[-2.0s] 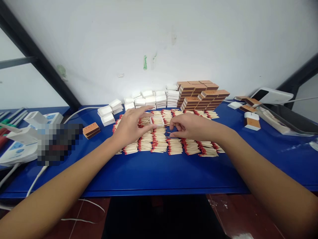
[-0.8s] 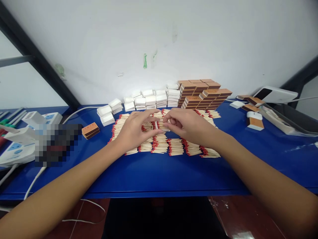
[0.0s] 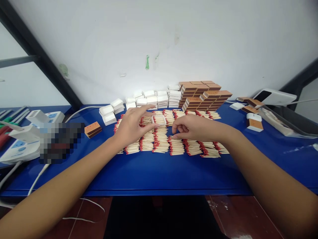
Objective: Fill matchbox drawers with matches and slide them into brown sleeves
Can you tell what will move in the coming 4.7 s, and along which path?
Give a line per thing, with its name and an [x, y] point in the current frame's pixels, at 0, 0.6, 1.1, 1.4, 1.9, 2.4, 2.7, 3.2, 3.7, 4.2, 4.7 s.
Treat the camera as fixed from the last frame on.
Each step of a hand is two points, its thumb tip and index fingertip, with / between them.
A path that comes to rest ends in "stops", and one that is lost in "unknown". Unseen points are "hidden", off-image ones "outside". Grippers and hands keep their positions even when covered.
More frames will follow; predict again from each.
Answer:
white matchbox drawer: [159, 120] [159, 120] [159, 120] [159, 121] [164, 125] [161, 122] [160, 121] [160, 122] [160, 122] [162, 122] [163, 123]
left hand: [160, 125]/[156, 107] [160, 125]/[158, 108] [160, 126]/[157, 108] [159, 127]/[157, 108] [166, 132]/[163, 113] [162, 128]/[158, 109] [161, 127]/[157, 109] [160, 128]/[157, 109] [162, 128]/[158, 110] [164, 130]/[160, 110] [166, 130]/[160, 110]
right hand: [171, 138]/[177, 137] [174, 134]/[177, 136] [175, 135]/[179, 137] [176, 135]/[179, 137] [168, 127]/[170, 129] [173, 125]/[176, 128] [176, 133]/[177, 137] [177, 123]/[180, 127] [176, 116]/[179, 120] [168, 120]/[170, 123] [168, 122]/[168, 125]

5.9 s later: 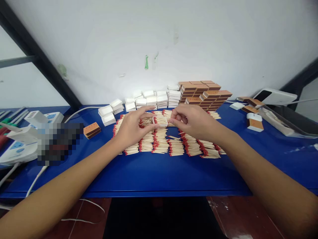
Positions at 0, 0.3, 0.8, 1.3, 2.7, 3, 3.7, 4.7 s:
right hand: [170, 120]/[175, 124] [171, 137]/[180, 138] [173, 136]/[175, 138] [168, 126]/[173, 130] [177, 137]/[182, 139] [174, 137]/[177, 139] [172, 135]/[175, 136] [171, 128]/[174, 131]

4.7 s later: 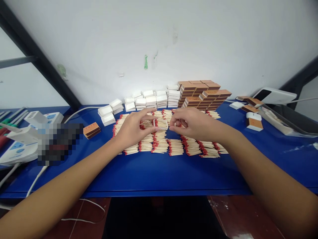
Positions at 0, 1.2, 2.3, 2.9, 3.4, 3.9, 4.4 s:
right hand: [171, 128]/[173, 130] [178, 137]/[181, 140] [176, 139]/[178, 139] [173, 138]/[177, 139] [170, 131]/[174, 133] [164, 127]/[169, 131] [166, 125]/[170, 128]

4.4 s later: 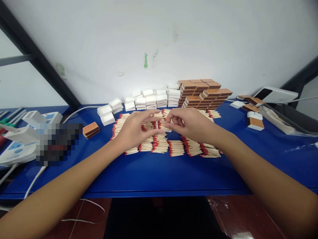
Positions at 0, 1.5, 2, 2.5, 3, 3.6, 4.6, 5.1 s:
white matchbox drawer: [163, 125] [163, 124] [160, 121] [159, 121] [154, 107] [153, 108] [158, 114] [159, 115]
brown matchbox sleeve: [226, 91] hidden [231, 89] [235, 75] [170, 95] [168, 100] [171, 110] [171, 110]
left hand: [164, 131]/[161, 112] [162, 131]/[158, 112] [160, 127]/[157, 110] [159, 127]/[155, 109] [152, 115]/[146, 101] [152, 115]/[145, 102] [157, 120]/[158, 115] [157, 121]/[159, 115]
right hand: [166, 124]/[170, 127] [212, 83]/[214, 86] [221, 89]/[224, 98] [239, 75]/[235, 83] [173, 95]/[177, 109] [170, 99]/[173, 108] [166, 105]/[169, 117] [166, 104]/[168, 117]

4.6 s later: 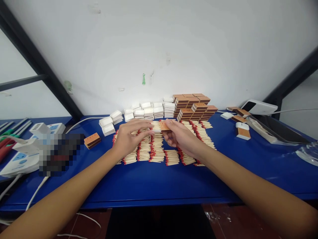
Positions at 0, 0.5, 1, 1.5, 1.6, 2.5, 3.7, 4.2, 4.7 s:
brown matchbox sleeve: [165, 125] [165, 125] [165, 127] [157, 137] [158, 138] [86, 134] [90, 136] stops
left hand: [155, 132]/[155, 128] [155, 133]/[156, 128] [157, 136]/[157, 124] [164, 147]/[161, 127] [164, 149]/[161, 128] [85, 138]/[80, 132] [99, 139]/[98, 129] [98, 140]/[100, 132] [101, 135]/[99, 127]
right hand: [162, 119]/[165, 129] [162, 119]/[165, 129] [162, 118]/[165, 130] [159, 125]/[154, 135] [158, 126]/[155, 139] [167, 116]/[171, 126] unknown

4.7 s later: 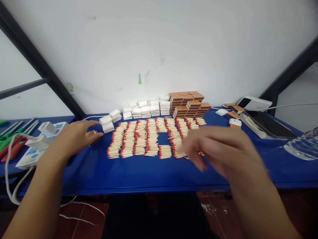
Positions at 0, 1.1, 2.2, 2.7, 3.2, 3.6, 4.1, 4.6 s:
white matchbox drawer: hidden [157, 118] [151, 123] [152, 124] [151, 125] [156, 129] [150, 121] [151, 122]
left hand: [100, 132]/[99, 125] [152, 127]/[150, 118] [147, 127]/[148, 121] [147, 128]/[149, 122] [147, 129]/[148, 125] [154, 132]/[154, 128] [146, 126]/[147, 119] [147, 127]/[147, 120]

